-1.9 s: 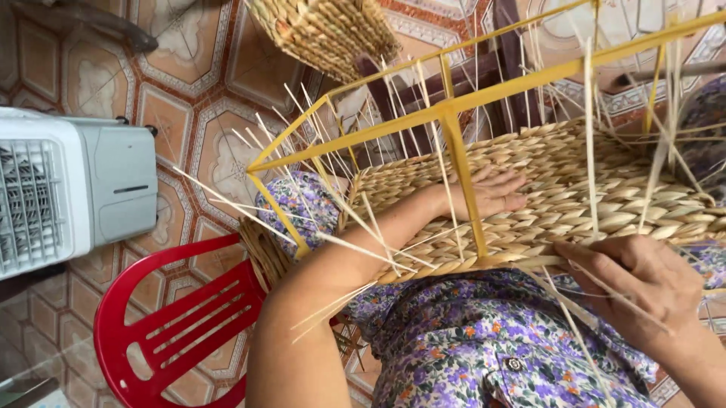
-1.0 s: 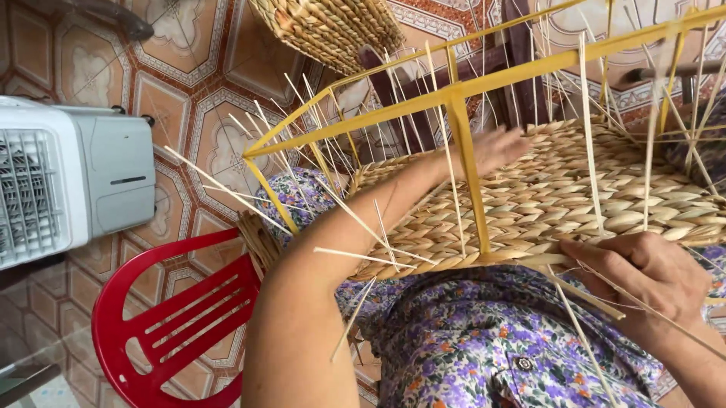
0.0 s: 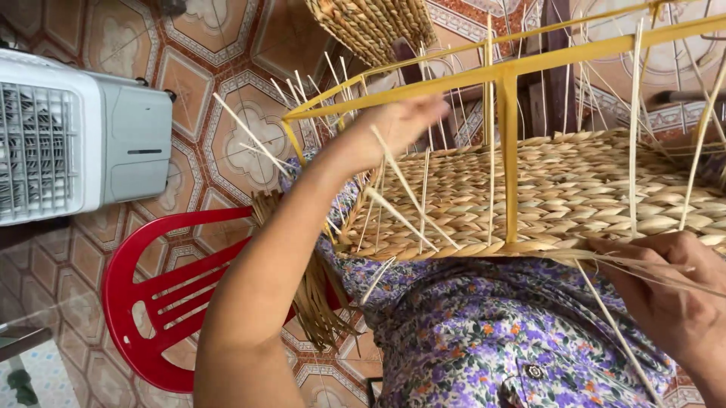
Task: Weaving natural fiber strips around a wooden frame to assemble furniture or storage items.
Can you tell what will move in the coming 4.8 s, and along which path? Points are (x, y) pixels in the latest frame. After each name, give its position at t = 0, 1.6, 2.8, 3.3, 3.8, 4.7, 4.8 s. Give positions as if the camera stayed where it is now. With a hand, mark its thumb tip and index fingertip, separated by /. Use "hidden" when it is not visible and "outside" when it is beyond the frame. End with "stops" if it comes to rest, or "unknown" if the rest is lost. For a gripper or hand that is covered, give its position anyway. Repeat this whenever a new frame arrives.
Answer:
yellow-framed partly woven basket: (528, 147) (508, 105) (514, 91) (514, 91) (526, 101) (517, 107) (517, 106)
dried tan fiber strip: hidden hidden (241, 201) (647, 332) (636, 206) outside outside
left hand: (447, 115)/(440, 93) (584, 210)/(583, 173) (251, 243)/(260, 236) (520, 299)/(514, 292) (584, 196)/(591, 179) (545, 232)/(551, 237) (559, 226)/(557, 227)

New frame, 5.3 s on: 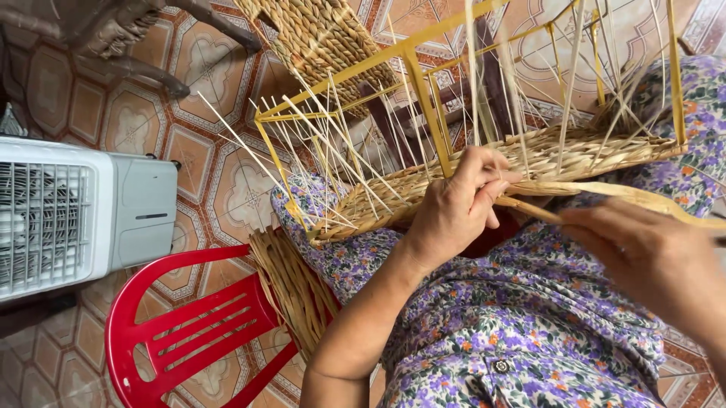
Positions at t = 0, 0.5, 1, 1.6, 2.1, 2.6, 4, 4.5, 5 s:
yellow-framed partly woven basket: (476, 125) (472, 130) (465, 131) (465, 130) (466, 129) (464, 133) (454, 133) (455, 133) (459, 130)
dried tan fiber strip: (613, 193) (633, 193) (582, 132) (621, 168) (607, 176) (642, 187) (645, 168) (670, 192) (658, 183)
left hand: (499, 179)/(489, 166) (513, 200)/(514, 188) (512, 182)/(506, 178) (526, 191)/(530, 178) (500, 200)/(498, 185) (527, 176)/(520, 165) (533, 167)/(537, 158) (543, 196)/(531, 178) (548, 165)/(540, 156)
right hand: (561, 238)/(564, 223) (557, 202)/(537, 156) (663, 214)/(634, 157) (578, 180)/(587, 148) (722, 171)/(710, 170) (570, 225)/(573, 202) (574, 195)/(566, 172) (575, 167)/(583, 166) (607, 234)/(588, 221)

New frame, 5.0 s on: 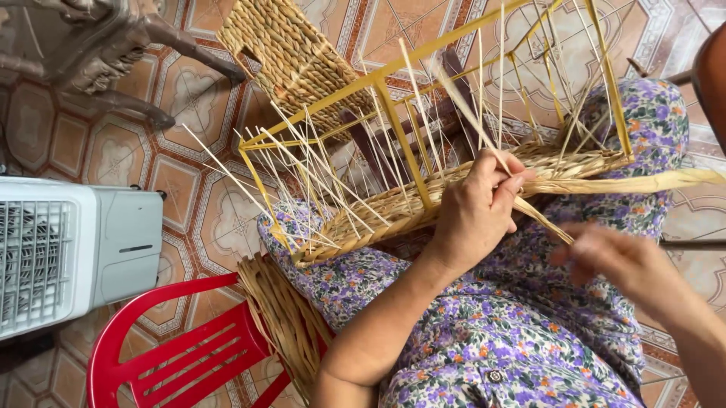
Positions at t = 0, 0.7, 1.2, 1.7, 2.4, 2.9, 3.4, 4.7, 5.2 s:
yellow-framed partly woven basket: (442, 143) (432, 146) (429, 146) (439, 147) (391, 170) (354, 187) (354, 187) (433, 151) (427, 150)
dried tan fiber strip: (624, 185) (629, 114) (587, 210) (615, 167) hidden hidden hidden hidden hidden
dried tan fiber strip: hidden hidden hidden hidden hidden (276, 291) (217, 274) (603, 218) (715, 188)
left hand: (522, 172)/(515, 164) (519, 169)/(515, 168) (539, 170)/(533, 165) (553, 184)/(551, 178) (336, 279)/(336, 262) (292, 298)/(292, 297) (233, 295)/(231, 290) (545, 171)/(541, 162) (524, 204)/(524, 205)
right hand: (587, 236)/(569, 225) (566, 185)/(555, 165) (565, 174)/(558, 160) (669, 149)/(645, 167) unknown

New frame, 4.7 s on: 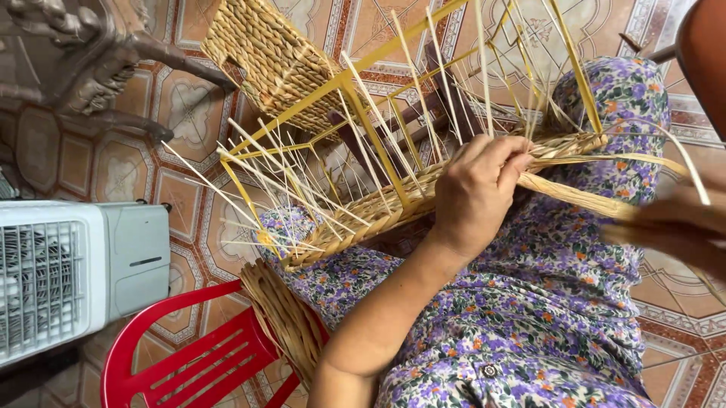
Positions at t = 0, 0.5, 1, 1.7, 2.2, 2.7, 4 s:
dried tan fiber strip: (590, 202) (701, 165) (687, 146) (624, 132) (607, 128) (592, 161) (631, 97)
left hand: (529, 157)/(524, 147) (509, 192)/(508, 193) (513, 173)/(509, 163) (527, 172)/(526, 162) (519, 162)/(521, 150) (545, 167)/(554, 152) (546, 161)/(532, 159)
right hand: (598, 228)/(595, 215) (537, 180)/(539, 153) (531, 176)/(540, 155) (574, 196)/(572, 185) (622, 142)/(613, 148) (614, 166)/(614, 150) (599, 176)/(592, 164)

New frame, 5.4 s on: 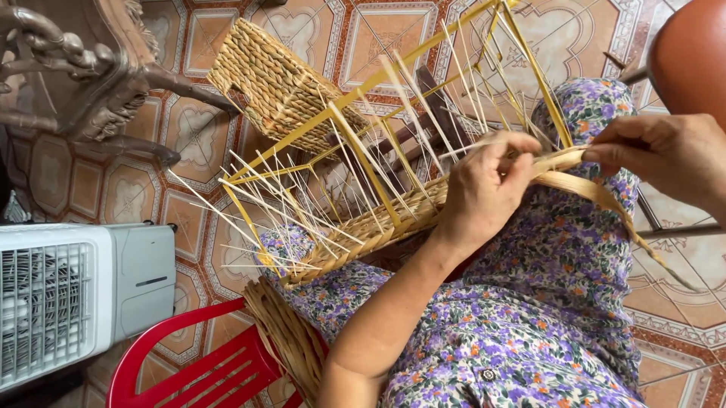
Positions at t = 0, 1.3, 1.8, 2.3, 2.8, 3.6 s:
dried tan fiber strip: (573, 155) (561, 46) (526, 69) (678, 96) (640, 136) (660, 136)
left hand: (531, 156)/(532, 151) (553, 161)/(541, 154) (549, 136)/(543, 142) (552, 173)/(540, 140) (518, 203)/(541, 185) (508, 200)/(532, 177)
right hand: (596, 157)/(589, 154) (540, 132)/(541, 107) (564, 112)/(543, 104) (650, 104)/(629, 113) (713, 102)/(673, 120) (711, 104)/(668, 123)

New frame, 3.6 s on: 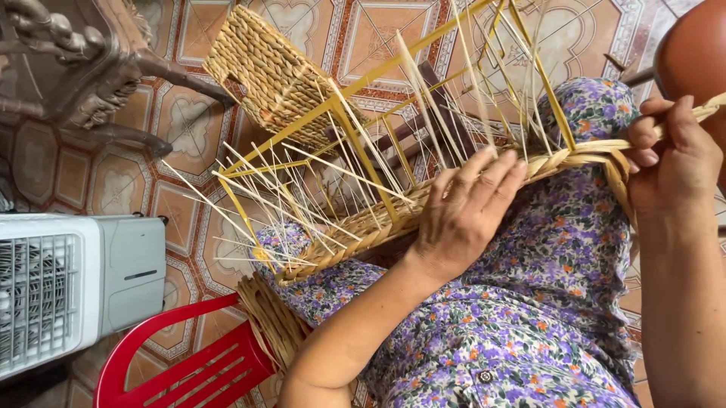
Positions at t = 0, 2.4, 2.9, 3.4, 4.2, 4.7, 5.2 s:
yellow-framed partly woven basket: (403, 156) (292, 245) (366, 217) (346, 227) (326, 244) (328, 242) (334, 241)
dried tan fiber strip: (647, 136) (301, 229) (414, 254) (434, 318) (367, 305) (364, 316) (401, 309)
left hand: (501, 196)/(526, 172) (253, 271)/(227, 269) (344, 306)/(325, 288) (334, 308)/(317, 307) (314, 324)/(311, 321) (321, 346)/(313, 337) (338, 327)/(340, 316)

